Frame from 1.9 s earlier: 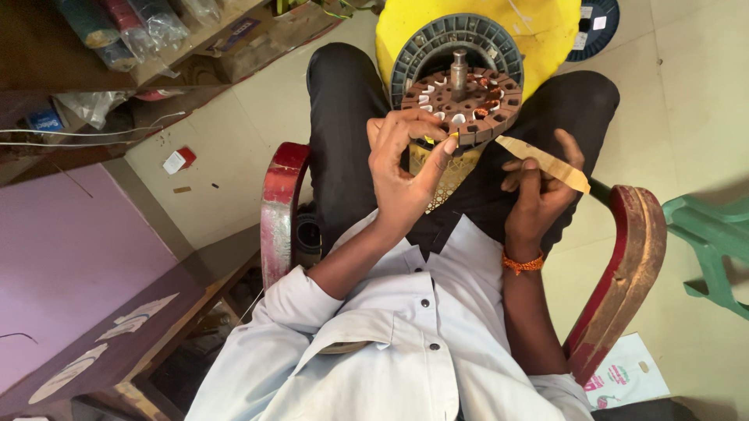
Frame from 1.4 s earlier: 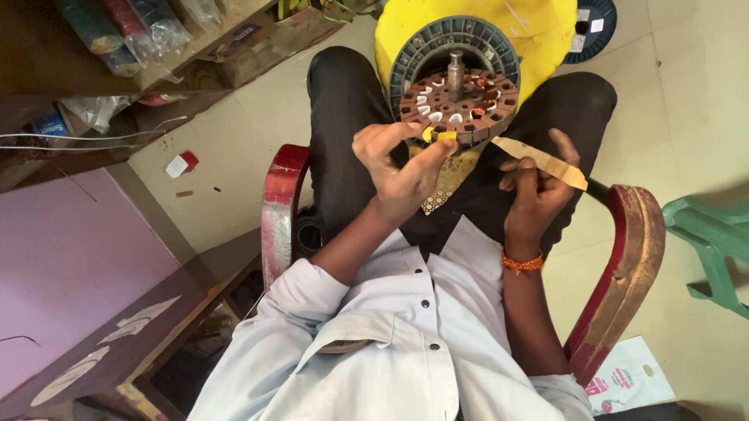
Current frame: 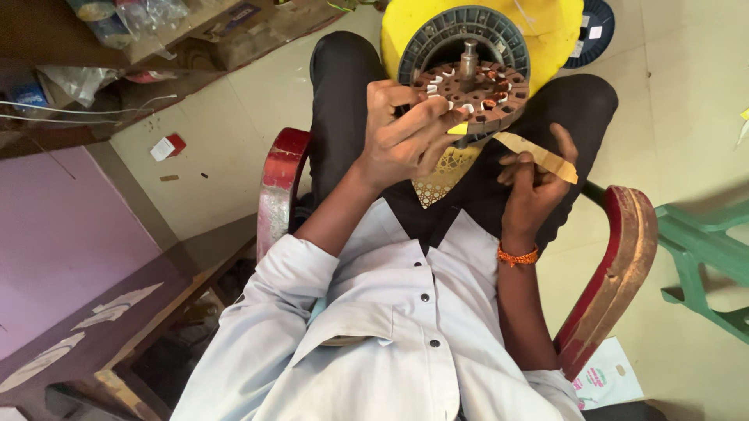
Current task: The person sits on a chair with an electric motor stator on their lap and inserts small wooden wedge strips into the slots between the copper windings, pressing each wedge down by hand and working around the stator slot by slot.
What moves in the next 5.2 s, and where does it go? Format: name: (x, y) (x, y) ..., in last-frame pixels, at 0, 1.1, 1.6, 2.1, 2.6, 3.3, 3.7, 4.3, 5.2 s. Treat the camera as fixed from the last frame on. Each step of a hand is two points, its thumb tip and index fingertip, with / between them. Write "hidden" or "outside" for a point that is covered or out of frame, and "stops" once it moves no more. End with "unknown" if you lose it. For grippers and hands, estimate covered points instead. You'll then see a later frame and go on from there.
tan tapered strip: (537, 156) (544, 176) (553, 169) (529, 155) (531, 147) (525, 154) (530, 150) (526, 153) (510, 150)
left hand: (456, 138)/(463, 110) (455, 152)/(444, 103) (348, 169)/(330, 98) (317, 157)/(353, 102) (317, 149)/(377, 113) (459, 128)/(477, 87) (481, 84)/(473, 75) (466, 108)/(473, 95) (463, 113)/(466, 98)
right hand: (526, 150)/(552, 125) (532, 166)/(550, 156) (542, 163)/(564, 155) (525, 155)/(538, 141) (524, 143)/(535, 128) (517, 138)/(523, 122) (522, 140)/(529, 126) (516, 138)/(523, 123) (495, 154)/(521, 141)

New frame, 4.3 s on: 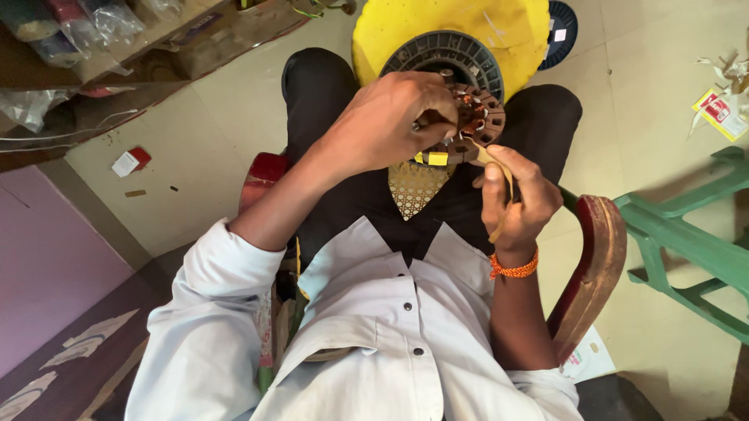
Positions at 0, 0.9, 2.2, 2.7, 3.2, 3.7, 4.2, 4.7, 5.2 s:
left hand: (444, 134)/(450, 121) (442, 140)/(444, 125) (430, 159)/(466, 107) (435, 182)/(469, 101) (410, 173)/(470, 131) (418, 170)/(471, 127) (417, 163)/(468, 126) (417, 163)/(468, 126) (415, 163)/(472, 120)
right hand: (493, 161)/(499, 147) (474, 178)/(498, 164) (477, 158)/(483, 156) (475, 158)/(484, 155) (478, 160)/(483, 157) (476, 170)/(475, 153) (439, 153)/(448, 142) (450, 154)/(453, 153) (469, 159)/(471, 153)

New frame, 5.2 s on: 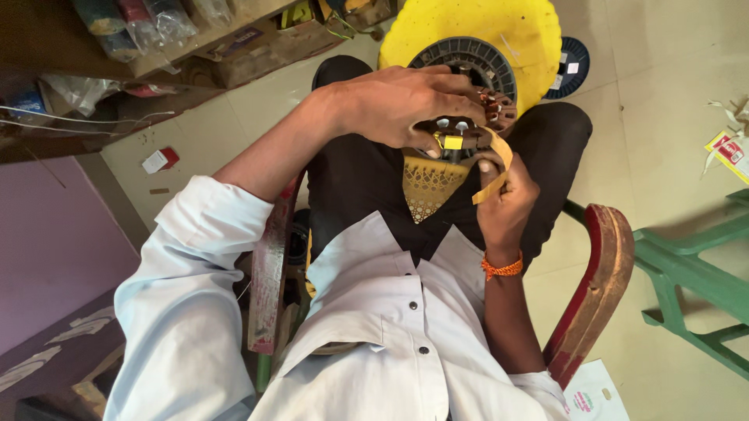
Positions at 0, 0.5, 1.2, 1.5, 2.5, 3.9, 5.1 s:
round slotted motor stator: (463, 118) (464, 117) (471, 120) (472, 120) (479, 119) (477, 116) (469, 123)
thin copper wire: hidden hidden hidden hidden (508, 112) (524, 116) (494, 169)
left hand: (430, 156)/(486, 117) (434, 155)/(485, 115) (493, 157)/(475, 117) (489, 149)/(481, 118) (478, 152)/(490, 113) (483, 115)/(497, 55) (478, 131)/(487, 104)
right hand: (482, 158)/(484, 155) (494, 152)/(491, 152) (524, 156)/(519, 149) (511, 176)/(499, 166) (523, 109)/(519, 102) (544, 114)/(557, 107) (493, 186)/(498, 186)

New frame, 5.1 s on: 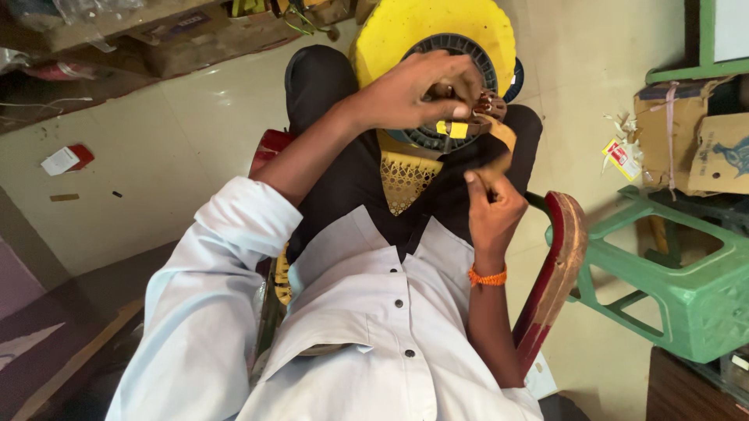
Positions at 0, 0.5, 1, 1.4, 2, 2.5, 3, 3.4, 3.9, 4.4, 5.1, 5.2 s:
thin copper wire: (469, 158) (500, 139) (518, 95) (496, 89) (475, 58) (507, 94) (483, 142) (464, 162) (459, 153) (499, 134) (488, 99) (483, 96)
left hand: (468, 118)/(475, 94) (450, 140)/(472, 97) (459, 138)/(466, 110) (463, 140)/(467, 110) (453, 77)/(443, 52) (471, 111)/(495, 23) (467, 112)/(503, 32) (464, 113)/(498, 32) (461, 147)/(479, 87) (454, 140)/(469, 110) (451, 133)/(460, 109) (449, 140)/(457, 111)
right hand: (469, 174)/(472, 173) (527, 154)/(526, 148) (545, 88)/(546, 89) (509, 74)/(510, 73) (486, 43)/(490, 40) (523, 79)/(535, 83) (495, 167)/(501, 158) (463, 175)/(469, 174) (457, 165)/(460, 163) (512, 150)/(514, 141) (505, 90)/(506, 85) (498, 89)/(497, 84)

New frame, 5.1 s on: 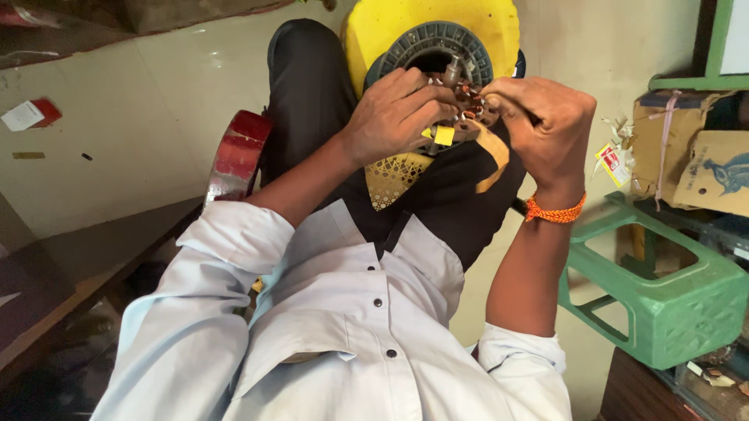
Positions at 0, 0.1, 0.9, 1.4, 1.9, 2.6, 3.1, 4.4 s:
round slotted motor stator: (451, 112) (451, 112) (454, 109) (448, 112) (445, 115) (436, 115) (436, 116) (440, 111)
thin copper wire: (475, 102) (470, 98) (460, 103) (468, 154) (444, 161) (439, 166) (426, 165) (481, 122)
left hand: (435, 132)/(445, 110) (432, 139)/(442, 111) (457, 118)/(460, 64) (451, 118)/(479, 67) (443, 120)/(457, 92) (438, 147)/(447, 118) (433, 139)/(441, 117) (430, 137)/(448, 108)
right hand: (493, 95)/(494, 89) (486, 93)/(485, 88) (474, 99)/(473, 92) (473, 172)/(484, 160) (445, 176)/(447, 166) (449, 178)/(442, 177) (434, 175)/(430, 168) (498, 117)/(504, 119)

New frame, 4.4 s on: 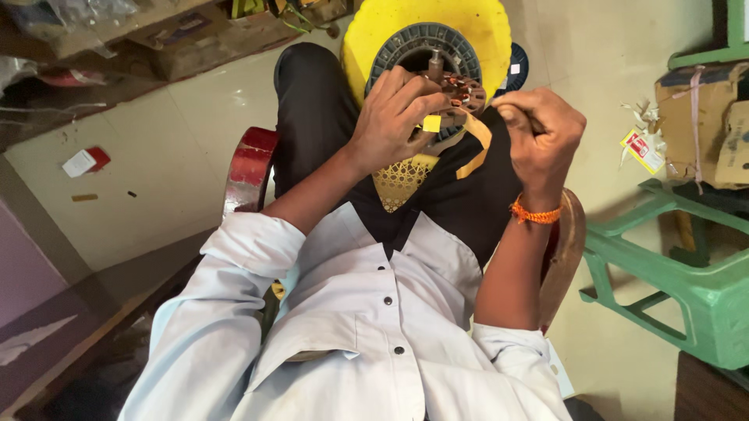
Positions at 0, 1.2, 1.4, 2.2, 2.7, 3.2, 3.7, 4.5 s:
thin copper wire: (480, 108) (459, 84) (487, 116) (464, 160) (452, 174) (445, 166) (495, 120) (445, 50)
left hand: (433, 132)/(445, 98) (447, 103)/(450, 26) (446, 105)/(460, 17) (438, 108)/(465, 16) (441, 105)/(468, 27) (452, 153)/(472, 84) (434, 131)/(451, 94) (453, 140)/(457, 109)
right hand: (496, 99)/(504, 102) (465, 80)/(480, 77) (503, 113)/(515, 109) (476, 196)/(483, 190) (458, 205)/(461, 197) (455, 180)/(453, 168) (518, 119)/(518, 116) (449, 27)/(449, 26)

